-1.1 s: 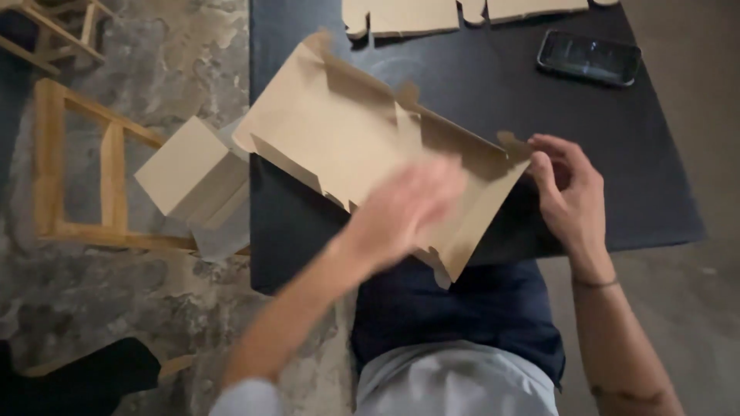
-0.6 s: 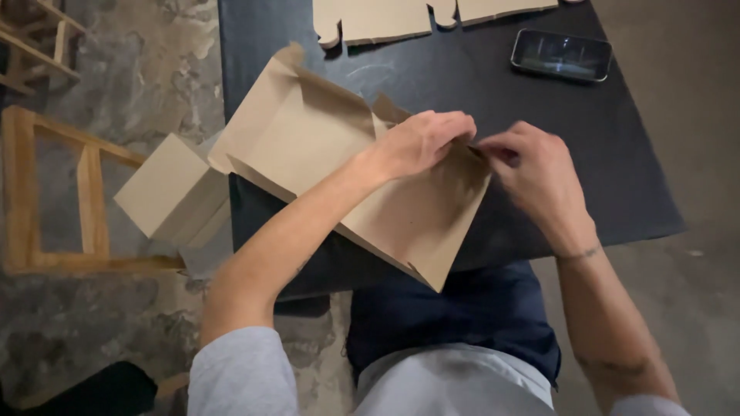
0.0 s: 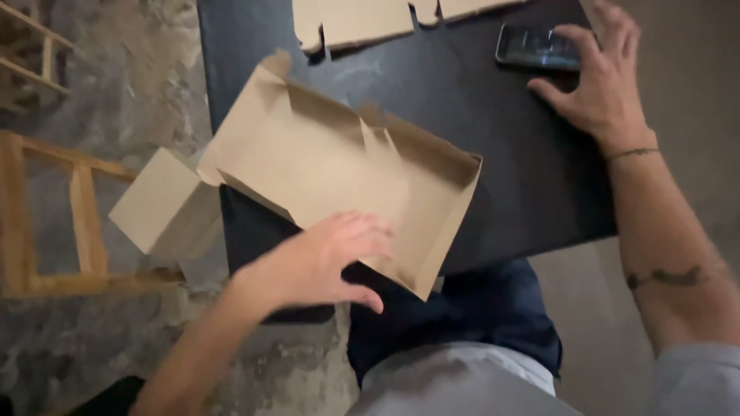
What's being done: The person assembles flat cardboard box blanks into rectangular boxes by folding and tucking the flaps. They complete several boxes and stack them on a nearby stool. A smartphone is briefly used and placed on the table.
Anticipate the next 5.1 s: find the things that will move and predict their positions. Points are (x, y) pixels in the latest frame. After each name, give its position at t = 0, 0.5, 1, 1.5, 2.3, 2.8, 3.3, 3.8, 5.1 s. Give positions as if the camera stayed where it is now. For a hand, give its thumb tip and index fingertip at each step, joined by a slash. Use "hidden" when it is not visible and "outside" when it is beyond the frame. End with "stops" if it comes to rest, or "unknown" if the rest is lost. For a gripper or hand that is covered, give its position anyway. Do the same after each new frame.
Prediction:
brown cardboard box with hinged lid: (345, 176) (345, 180) (346, 154) (332, 158) (378, 156) (376, 156) (362, 163) (398, 195) (368, 192)
left hand: (380, 308)/(390, 259) (379, 280)/(376, 276) (406, 224)/(400, 219) (417, 221)/(413, 219) (346, 240)/(338, 239) (322, 231)/(325, 224) (328, 239)/(329, 231) (324, 142)/(331, 135) (396, 107)/(422, 100)
right hand: (538, 84)/(559, 34) (536, 93)/(555, 53) (439, 259)/(443, 226) (437, 224)/(430, 200) (414, 227)/(403, 207) (397, 216)/(400, 220) (360, 226)/(352, 209) (377, 124)/(372, 119) (472, 114)/(442, 111)

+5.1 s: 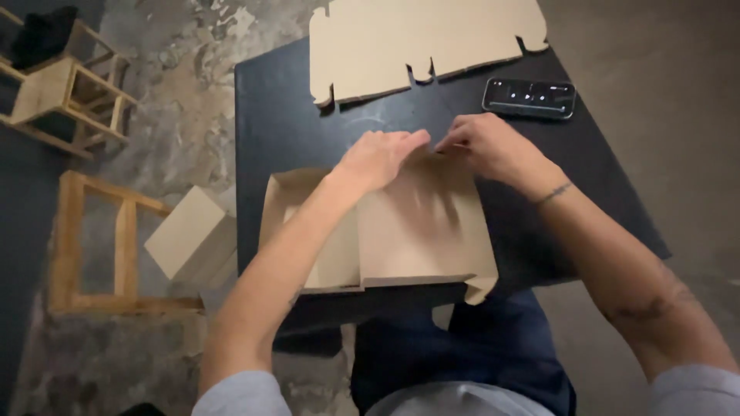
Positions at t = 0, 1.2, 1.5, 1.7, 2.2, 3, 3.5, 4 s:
brown cardboard box with hinged lid: (372, 225) (359, 193) (354, 193) (353, 191) (375, 175) (413, 180) (394, 197) (392, 188)
left hand: (399, 149)/(424, 142) (407, 250)/(427, 227) (404, 248)/(428, 225) (403, 250)/(426, 222) (324, 142)/(320, 134) (324, 185)/(327, 155) (341, 252)/(331, 211) (350, 266)/(337, 217)
right hand: (469, 156)/(441, 152) (455, 237)/(459, 213) (453, 232)/(461, 208) (447, 229)/(452, 208) (435, 191)/(449, 166) (472, 153)/(453, 127) (470, 246)/(453, 200) (463, 237)/(450, 191)

